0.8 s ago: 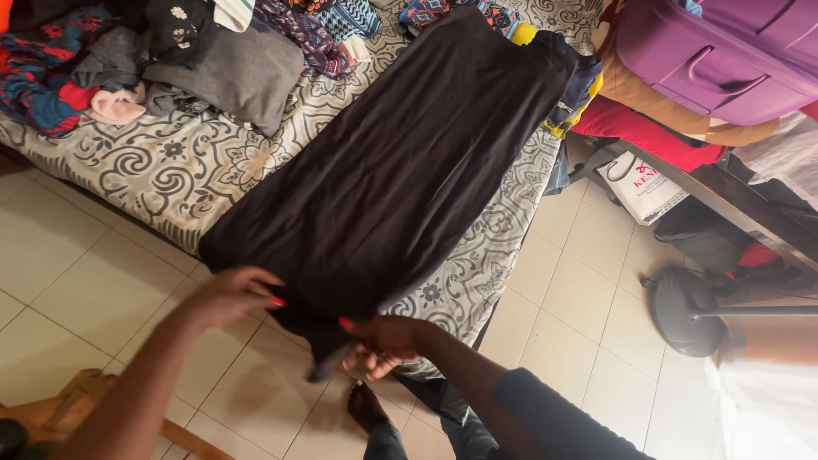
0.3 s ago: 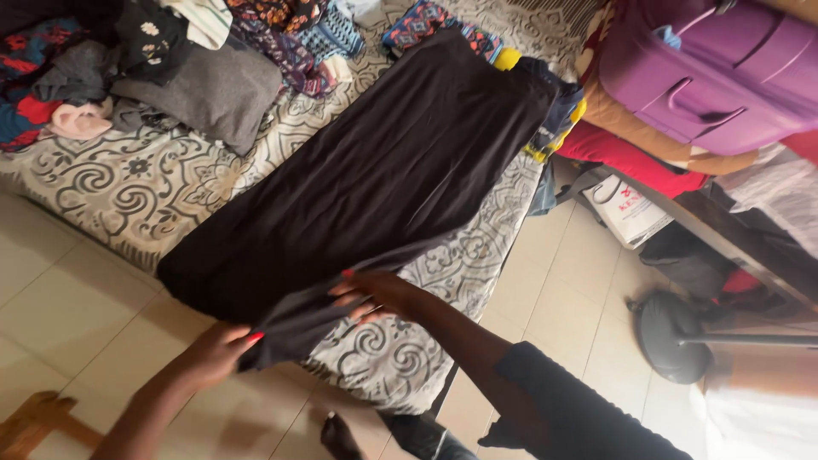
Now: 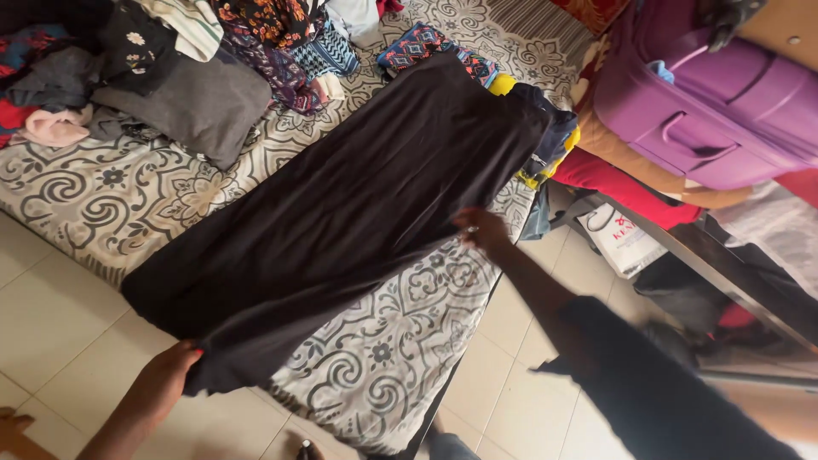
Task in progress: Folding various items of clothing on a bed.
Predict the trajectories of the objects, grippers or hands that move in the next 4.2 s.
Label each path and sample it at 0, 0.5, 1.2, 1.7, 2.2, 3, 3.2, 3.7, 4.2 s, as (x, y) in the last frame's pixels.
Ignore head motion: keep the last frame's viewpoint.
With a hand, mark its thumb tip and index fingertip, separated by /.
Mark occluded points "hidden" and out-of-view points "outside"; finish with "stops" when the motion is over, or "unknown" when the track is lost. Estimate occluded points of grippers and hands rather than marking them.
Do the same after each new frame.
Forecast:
long black dress: (351, 220) (364, 211) (380, 201) (366, 199) (372, 200) (360, 202) (353, 207) (363, 201) (388, 203)
left hand: (196, 350)/(213, 352) (178, 346)/(175, 346) (207, 349)/(195, 352) (360, 299)/(346, 265) (362, 271)/(345, 261) (305, 260)/(296, 262) (304, 261)/(296, 261) (287, 268)/(269, 266) (237, 302)/(238, 307)
right hand: (471, 213)/(462, 212) (537, 133)/(550, 144) (546, 99)/(544, 103) (543, 90)/(537, 91) (535, 82)/(529, 74) (505, 94)/(518, 72) (507, 107)/(522, 109) (520, 115)/(535, 96) (392, 202)/(377, 198)

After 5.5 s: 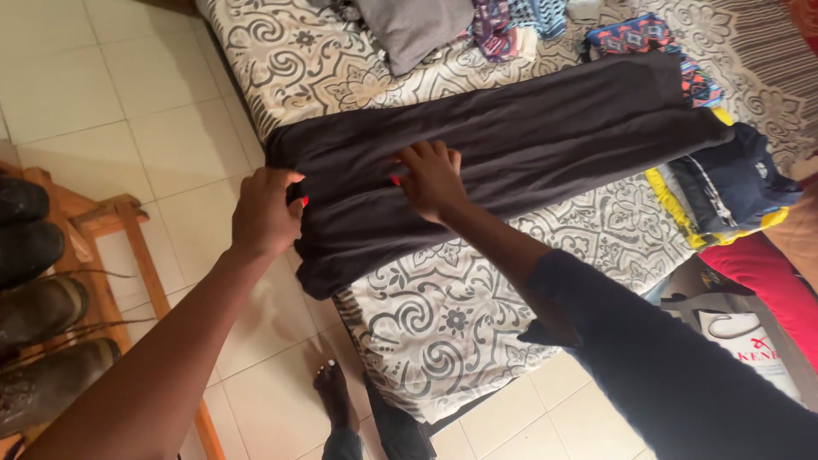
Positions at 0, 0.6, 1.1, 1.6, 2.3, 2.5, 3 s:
long black dress: (492, 156) (483, 146) (494, 144) (524, 165) (520, 173) (513, 165) (512, 169)
left hand: (301, 206)/(297, 178) (318, 155)/(297, 127) (325, 138)/(301, 124) (295, 237)/(298, 228) (280, 251)/(275, 232) (276, 203)/(279, 218) (262, 220)/(269, 230)
right hand: (399, 181)/(392, 158) (429, 116)/(419, 103) (437, 116)/(429, 105) (485, 152)/(480, 148) (482, 194)/(478, 189) (459, 179)/(449, 173) (436, 182)/(426, 175)

